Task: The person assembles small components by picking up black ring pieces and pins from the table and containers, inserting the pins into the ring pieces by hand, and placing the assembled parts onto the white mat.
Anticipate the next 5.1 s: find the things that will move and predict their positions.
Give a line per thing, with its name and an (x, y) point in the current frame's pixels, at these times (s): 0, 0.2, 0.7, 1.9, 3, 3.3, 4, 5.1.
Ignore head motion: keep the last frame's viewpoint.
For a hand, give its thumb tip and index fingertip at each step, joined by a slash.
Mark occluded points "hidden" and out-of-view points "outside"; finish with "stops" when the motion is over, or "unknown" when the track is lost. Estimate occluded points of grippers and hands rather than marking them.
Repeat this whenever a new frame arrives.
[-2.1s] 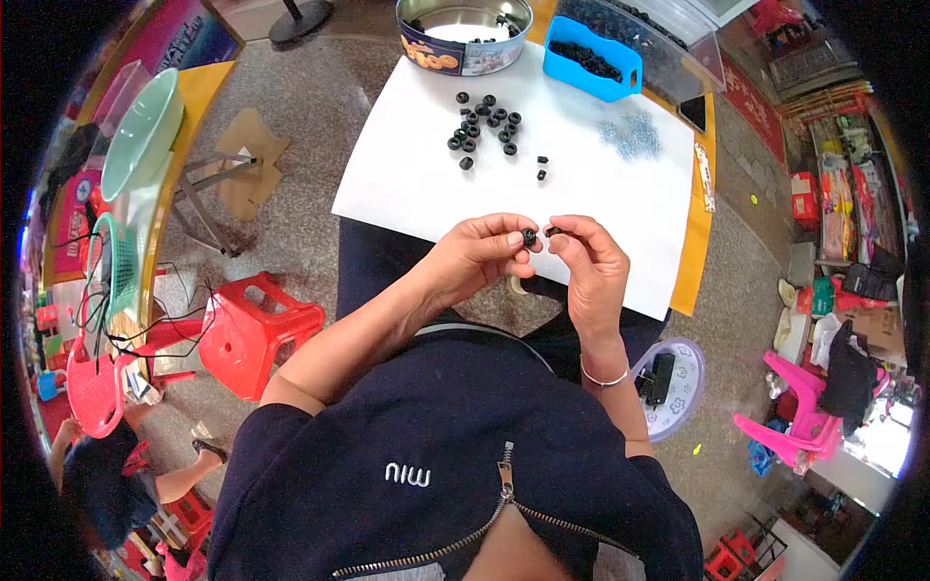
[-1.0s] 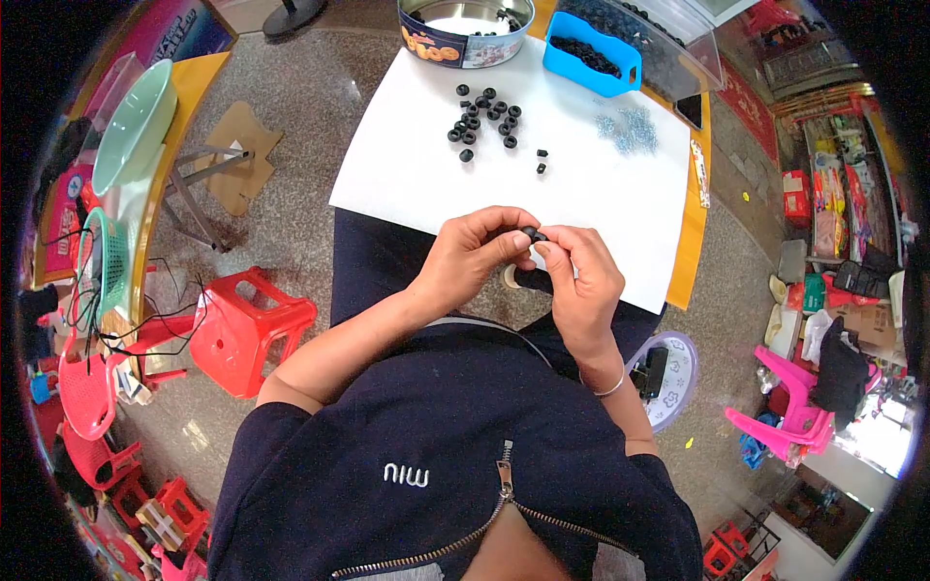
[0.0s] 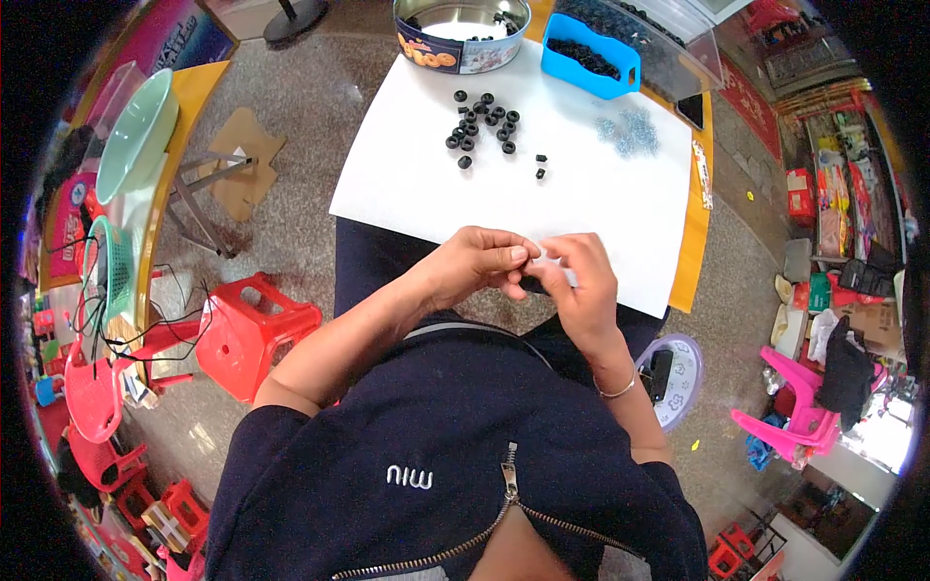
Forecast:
black ring piece: (509, 147) (509, 147) (509, 147) (509, 147) (509, 147) (509, 147) (509, 147) (535, 180)
small black pin: (541, 157) (541, 157) (541, 157) (541, 157) (541, 157) (541, 157) (583, 186) (576, 199)
left hand: (529, 251)/(540, 262) (538, 255)/(553, 269) (559, 274)/(565, 291) (547, 196)/(564, 221) (442, 159)/(473, 167) (444, 165)/(471, 169) (479, 161)/(491, 163) (526, 176)/(536, 166)
right hand: (534, 271)/(538, 248) (546, 253)/(530, 235) (567, 257)/(540, 249) (565, 220)/(554, 201) (581, 116)/(583, 103) (553, 169)/(555, 157) (583, 194)/(586, 185) (605, 181)/(608, 176)

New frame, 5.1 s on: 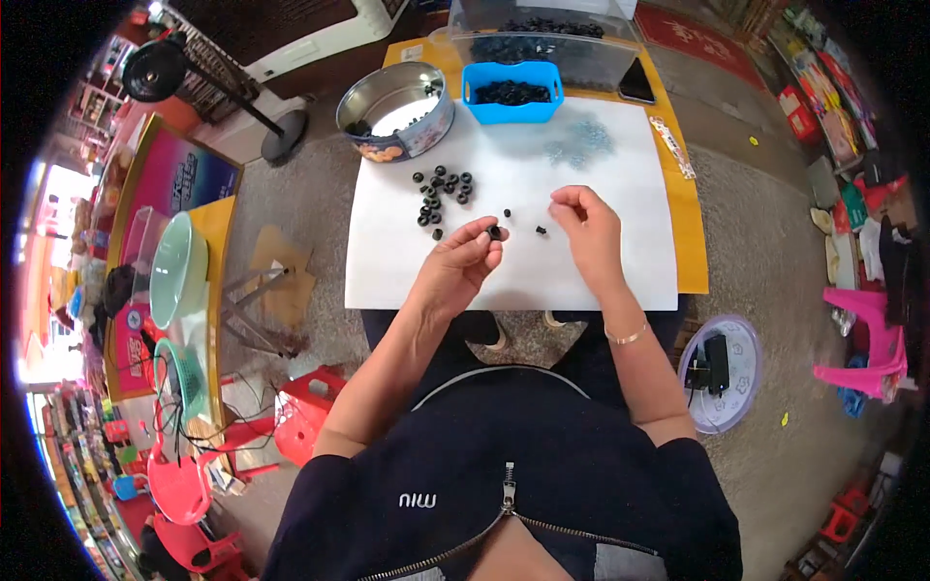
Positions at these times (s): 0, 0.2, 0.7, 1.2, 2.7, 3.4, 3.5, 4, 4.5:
black ring piece: (494, 231) (501, 251) (518, 288) (506, 279) (514, 274) (517, 278) (517, 278) (515, 284) (510, 291)
small black pin: (541, 229) (541, 229) (541, 229) hidden hidden hidden hidden (523, 281) hidden
left hand: (483, 232)/(491, 219) (490, 253)/(499, 240) (505, 289)/(516, 279) (497, 282)/(509, 270) (514, 274)/(524, 274) (517, 289)/(529, 283) (508, 284)/(522, 276) (506, 284)/(521, 278) (507, 293)/(518, 287)
right hand: (562, 203)/(563, 198) (513, 252)/(515, 246) (520, 292)/(524, 282) (548, 234)/(548, 223) (527, 277)/(524, 269) (533, 288)/(531, 280) (527, 282)/(525, 272) (528, 286)/(524, 275) (523, 295)/(519, 285)

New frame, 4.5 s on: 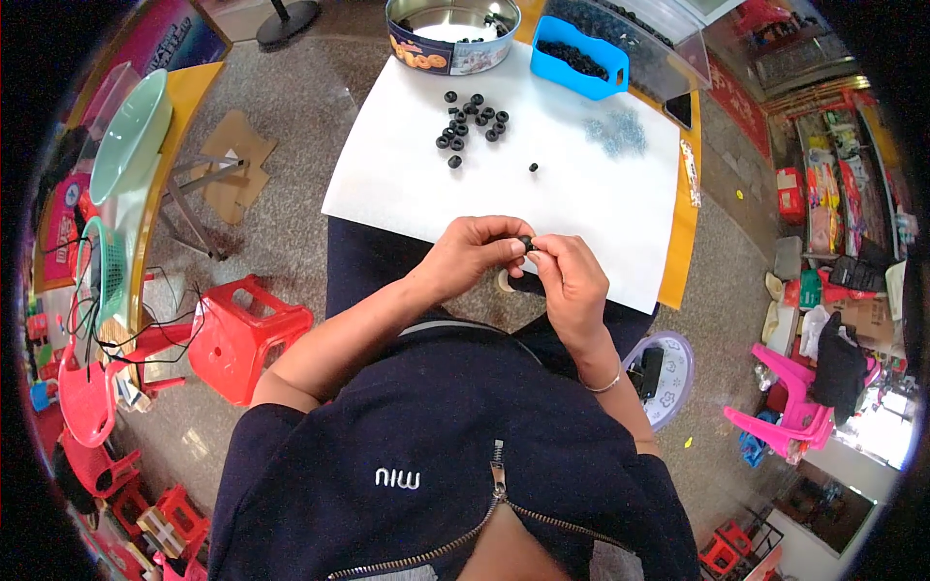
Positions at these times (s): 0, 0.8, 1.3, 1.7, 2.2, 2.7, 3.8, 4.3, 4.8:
black ring piece: (526, 244) (522, 250) (519, 254) (515, 241) (521, 229) (527, 218) hidden hidden hidden
black ring piece: (501, 116) (501, 116) (501, 116) (501, 116) (501, 116) (501, 116) (510, 116) (508, 202) (486, 212)
left hand: (523, 245)/(533, 243) (518, 261)/(526, 268) (514, 238)/(536, 246) (510, 225)/(533, 233) (524, 240)/(532, 256) (513, 211)/(537, 219) (447, 175)/(477, 181) (498, 194)/(514, 191) (476, 203)/(486, 201)
right hand: (540, 253)/(541, 241) (521, 274)/(522, 258) (533, 251)/(528, 230) (549, 240)/(541, 225) (534, 239)/(514, 230) (541, 224)/(541, 200) (517, 132)/(512, 117) (517, 216)/(514, 192) (573, 188)/(577, 179)

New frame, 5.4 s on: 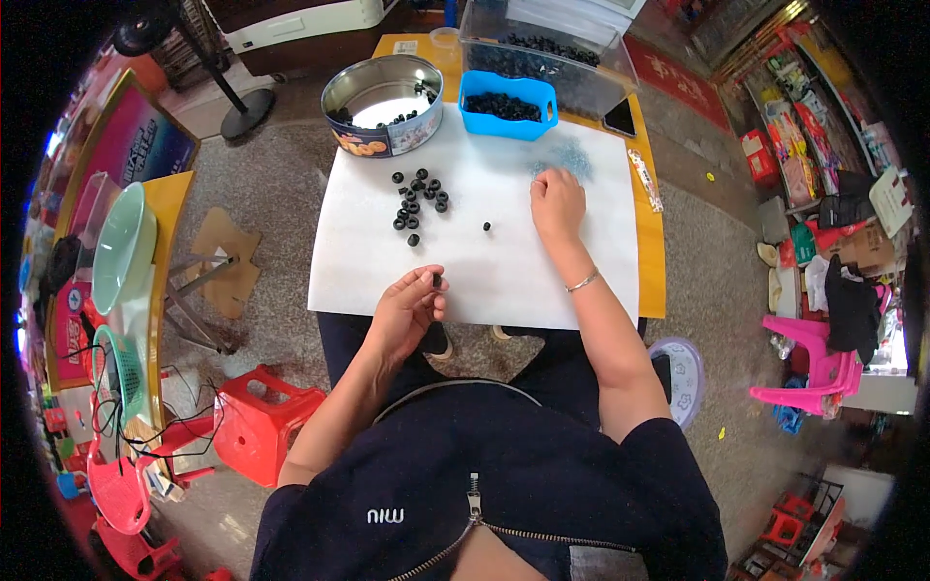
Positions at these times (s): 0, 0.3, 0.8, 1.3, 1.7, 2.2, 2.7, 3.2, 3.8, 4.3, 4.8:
black ring piece: (436, 279) (438, 281) (437, 282) (439, 285) (479, 291) (486, 300) (464, 291) (444, 284) (468, 290) (471, 294) hidden
small black pin: (487, 227) (487, 227) (487, 227) (487, 227) (487, 227) (487, 227) (487, 227) (484, 234) (490, 280) (483, 288) hidden
left hand: (427, 273)/(440, 271) (426, 274)/(441, 272) (422, 273)/(437, 271) (423, 277)/(435, 270) (464, 281)/(475, 274) (473, 292)/(482, 284) (456, 289)/(470, 281) (438, 279)/(452, 272) (458, 283)/(474, 271) (463, 287)/(476, 279) (489, 301)/(500, 299)
right hand: (536, 183)/(539, 184) (561, 200)/(565, 182) (552, 260)/(556, 242) (560, 233)/(563, 224) (530, 279)/(532, 273) (499, 304)/(500, 300) (499, 275)/(503, 264) (491, 239)/(487, 234) (499, 286)/(493, 274) (492, 292)/(484, 281) (500, 312)/(493, 303)

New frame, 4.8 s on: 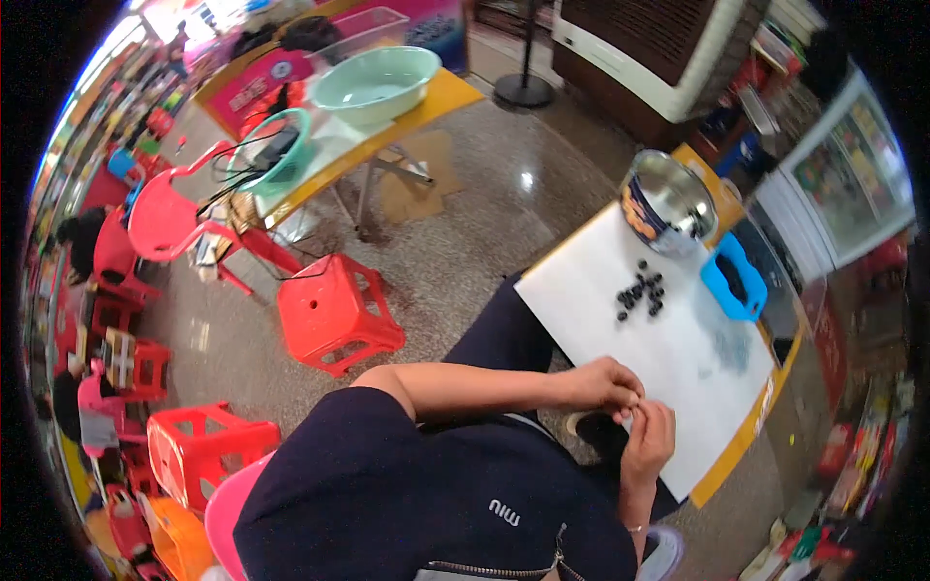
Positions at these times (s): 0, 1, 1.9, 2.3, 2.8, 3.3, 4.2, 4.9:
black ring piece: hidden hidden hidden hidden (663, 391) (653, 398) (646, 402) hidden
left hand: (637, 399)/(640, 403) (636, 408)/(633, 424) (655, 404)/(649, 414) (667, 400)/(664, 411) (666, 375)/(676, 392) (653, 383)/(660, 400) (645, 395)/(652, 396) (647, 405)/(632, 423)
right hand: (639, 412)/(643, 402) (645, 416)/(650, 414) (669, 393)/(661, 380) (690, 392)/(675, 376) (676, 407)/(680, 395) (653, 406)/(664, 392) (657, 413)/(661, 407) (636, 418)/(645, 410)

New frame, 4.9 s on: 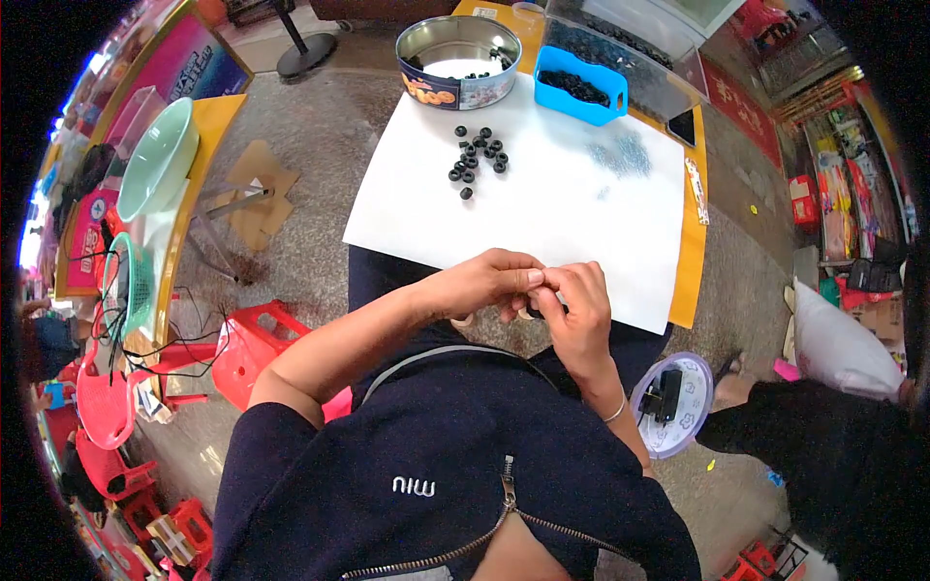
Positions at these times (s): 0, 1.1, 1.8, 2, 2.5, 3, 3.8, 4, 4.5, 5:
black ring piece: hidden hidden hidden hidden hidden (520, 251) (514, 238) (501, 234) (484, 226) (466, 213)
small black pin: hidden hidden hidden hidden hidden hidden (559, 207) (555, 181) (540, 177) hidden
left hand: (543, 270)/(544, 295) (537, 231)/(543, 259) (513, 244)/(521, 268) (535, 256)/(546, 274) (579, 269)/(577, 274) (508, 223)/(535, 252) (505, 231)/(525, 235) (492, 223)/(511, 226) (474, 220)/(494, 219) (456, 209)/(476, 206)
right hand: (544, 289)/(546, 275) (554, 233)/(534, 225) (521, 263)/(510, 250) (543, 264)/(531, 254) (571, 245)/(552, 243) (552, 249)/(551, 230) (560, 212)/(559, 205) (556, 189)/(558, 181) (555, 180)/(555, 172) (520, 141)/(519, 135)

